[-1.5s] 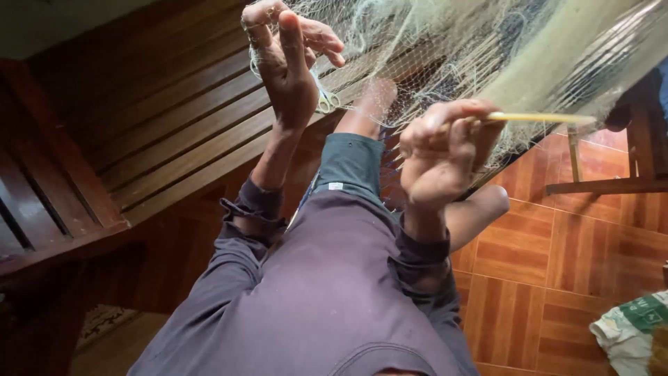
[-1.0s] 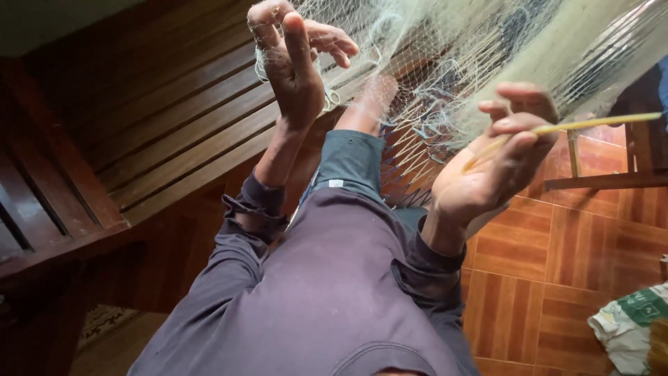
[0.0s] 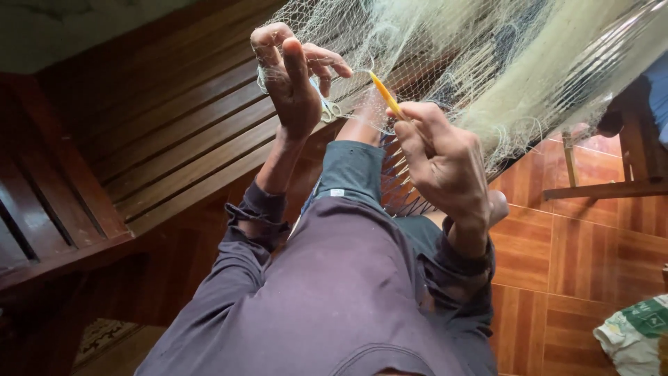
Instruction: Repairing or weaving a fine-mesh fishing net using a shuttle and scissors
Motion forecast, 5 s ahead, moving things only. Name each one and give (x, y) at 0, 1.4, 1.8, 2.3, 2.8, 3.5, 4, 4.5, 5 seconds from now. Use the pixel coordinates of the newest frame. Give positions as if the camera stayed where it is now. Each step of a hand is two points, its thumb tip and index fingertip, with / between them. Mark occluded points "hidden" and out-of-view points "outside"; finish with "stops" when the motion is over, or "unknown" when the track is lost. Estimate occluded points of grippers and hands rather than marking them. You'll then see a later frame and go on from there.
yellow netting shuttle: (392, 103) (376, 80) (328, 78) (403, 109) (564, 99) (664, 52) (431, 64) (416, 60) (376, 6)
pale fine-mesh fishing net: (444, 61) (458, 59) (464, 59) (460, 37) (448, 47) (454, 46) (458, 42) (454, 33) (496, 40)
left hand: (289, 46)/(297, 47) (298, 58)/(306, 56) (302, 68)/(308, 62) (302, 62)/(311, 59) (292, 48)/(302, 51) (285, 41)/(304, 45) (321, 40)/(304, 47) (308, 36)/(304, 46) (310, 33)/(307, 48)
right hand: (401, 126)/(394, 113) (382, 93)/(386, 77) (353, 92)/(351, 68) (388, 86)/(391, 78) (570, 122)/(592, 78) (636, 85)/(604, 62) (432, 88)/(427, 88) (420, 86)/(409, 87) (380, 36)/(363, 35)

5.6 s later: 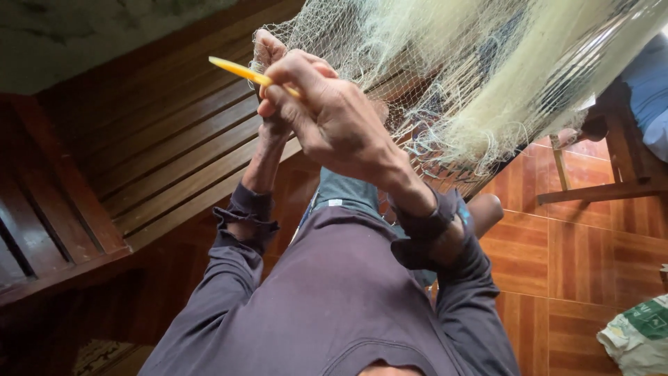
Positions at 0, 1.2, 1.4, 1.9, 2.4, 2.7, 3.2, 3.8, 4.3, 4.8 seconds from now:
yellow netting shuttle: (259, 78) (379, 94) (393, 67) (388, 46) (375, 52) (362, 60) (385, 107) (476, 127) (474, 99) (417, 90)
pale fine-mesh fishing net: (444, 61) (443, 35) (445, 21) (478, 22) (472, 23) (464, 43) (448, 61) (417, 62) (420, 56) (430, 68)
left hand: (283, 55)/(282, 50) (318, 46)/(301, 66) (324, 46)/(310, 64) (319, 52)/(310, 69) (314, 50)/(307, 68) (320, 50)/(310, 66) (320, 62)/(309, 73) (303, 59)/(305, 70) (302, 54)/(306, 70) (302, 51)/(302, 66)
right hand: (273, 96)/(267, 93) (388, 103)/(380, 85) (398, 70)/(405, 63) (402, 49)/(396, 36) (383, 53)/(381, 45) (374, 65)/(370, 57) (366, 77)/(357, 54) (486, 117)/(451, 68) (453, 94)/(416, 85) (400, 94)/(381, 104)

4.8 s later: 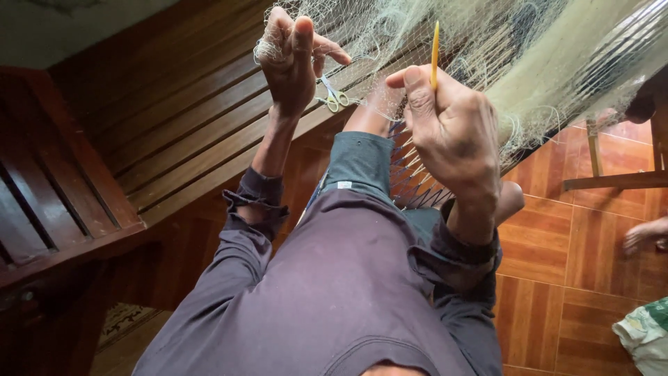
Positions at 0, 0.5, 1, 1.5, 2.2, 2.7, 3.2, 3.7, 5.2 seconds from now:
yellow netting shuttle: (434, 71) (457, 71) (493, 51) (505, 32) (479, 27) (463, 23) (464, 24) (465, 24) (412, 55)
pale fine-mesh fishing net: (451, 44) (442, 37) (438, 25) (400, 27) (384, 35) (385, 37) (387, 39) (377, 40) (455, 47)
left hand: (304, 24)/(306, 41) (303, 19)/(309, 36) (302, 20)/(310, 34) (304, 21)/(311, 37) (300, 20)/(308, 36) (305, 22)/(316, 39) (307, 20)/(320, 40) (294, 20)/(307, 36) (310, 9)/(320, 21)
right hand: (414, 76)/(392, 86) (405, 83)/(389, 86) (426, 58)/(407, 63) (437, 26)/(417, 36) outside/(389, 2) outside/(462, 51) outside/(481, 46) (406, 12)/(388, 32) (366, 59)/(371, 66)

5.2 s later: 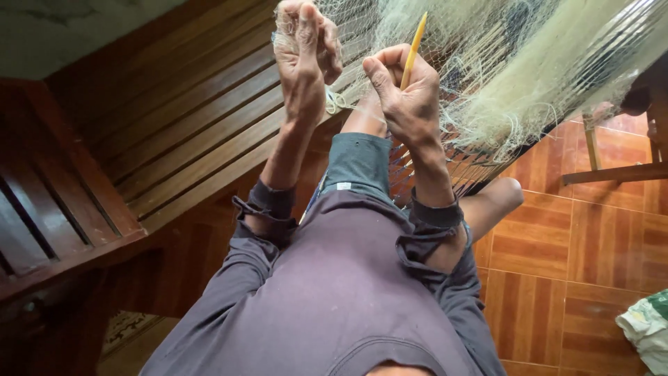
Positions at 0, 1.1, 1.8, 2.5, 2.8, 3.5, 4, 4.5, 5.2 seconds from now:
yellow netting shuttle: (411, 56) (422, 61) (427, 67) (428, 67) (430, 69) (429, 68) (445, 69) (491, 55) (539, 30)
pale fine-mesh fishing net: (454, 47) (462, 53) (467, 56) (472, 56) (475, 55) (471, 52) (468, 52) (446, 42) (426, 48)
left hand: (309, 14)/(320, 25) (322, 29)/(331, 35) (324, 23)/(331, 25) (348, 33)/(369, 46) (354, 42)/(342, 58) (337, 36)/(335, 51) (319, 34)/(320, 50) (327, 45)/(319, 50) (330, 40)/(310, 54)
right hand: (365, 61)/(370, 68) (375, 66)/(381, 72) (381, 72)/(386, 78) (382, 72)/(386, 78) (383, 74)/(388, 79) (380, 72)/(384, 78) (399, 77)/(394, 87) (434, 75)/(423, 106) (475, 11)/outside

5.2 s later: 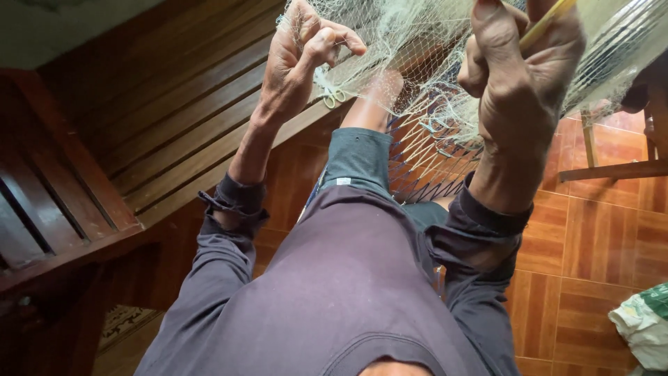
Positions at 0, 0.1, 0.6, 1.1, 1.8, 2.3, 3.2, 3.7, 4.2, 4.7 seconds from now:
yellow netting shuttle: (545, 21) (545, 20) (540, 32) (347, 131) (321, 163) (401, 135) (391, 41) (379, 37) (368, 43) (354, 44)
pale fine-mesh fishing net: (428, 40) (428, 39) (404, 34) (457, 48) (465, 47) (462, 47) (471, 32) (477, 30) (482, 35) (476, 44)
left hand: (331, 30)/(310, 45) (334, 31)/(313, 48) (342, 41)/(332, 36) (355, 31)/(338, 33) (363, 35)/(353, 31) (337, 15)/(349, 34) (328, 14)/(334, 38) (329, 15)/(331, 36) (334, 26)/(348, 48) (345, 36)/(351, 55)
right hand: (480, 0)/outside outside (482, 23)/(436, 21) (320, 137)/(302, 113) (295, 155)/(278, 128) (368, 126)/(347, 98) (408, 54)/(400, 42) (393, 42)/(393, 38) (385, 44)/(376, 39) (354, 55)/(360, 20)

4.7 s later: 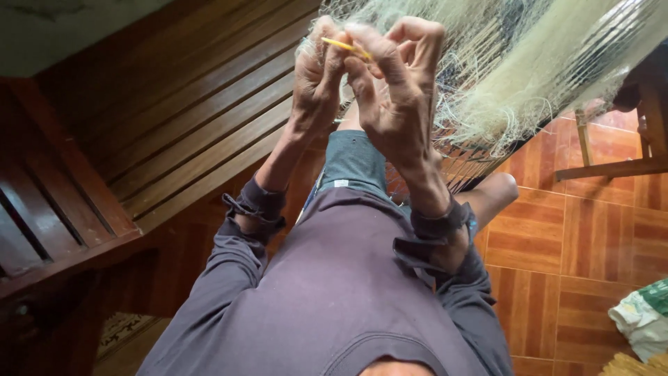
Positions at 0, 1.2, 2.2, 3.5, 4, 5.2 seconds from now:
yellow netting shuttle: (350, 48) (503, 23) (461, 15) (387, 3) (374, 19) (404, 75)
pale fine-mesh fishing net: (470, 47) (417, 37) (381, 46) (498, 56) (495, 48) (465, 20)
left hand: (341, 40)/(347, 59) (329, 39)/(333, 44) (355, 38)/(340, 36) (353, 37)/outside (344, 48)/(343, 19) (324, 22)/(344, 47)
right hand: (351, 59)/(356, 25) (473, 7)/outside (394, 8)/(372, 14) (340, 4)/(316, 13) (329, 34)/(312, 44) (404, 82)/(404, 82)

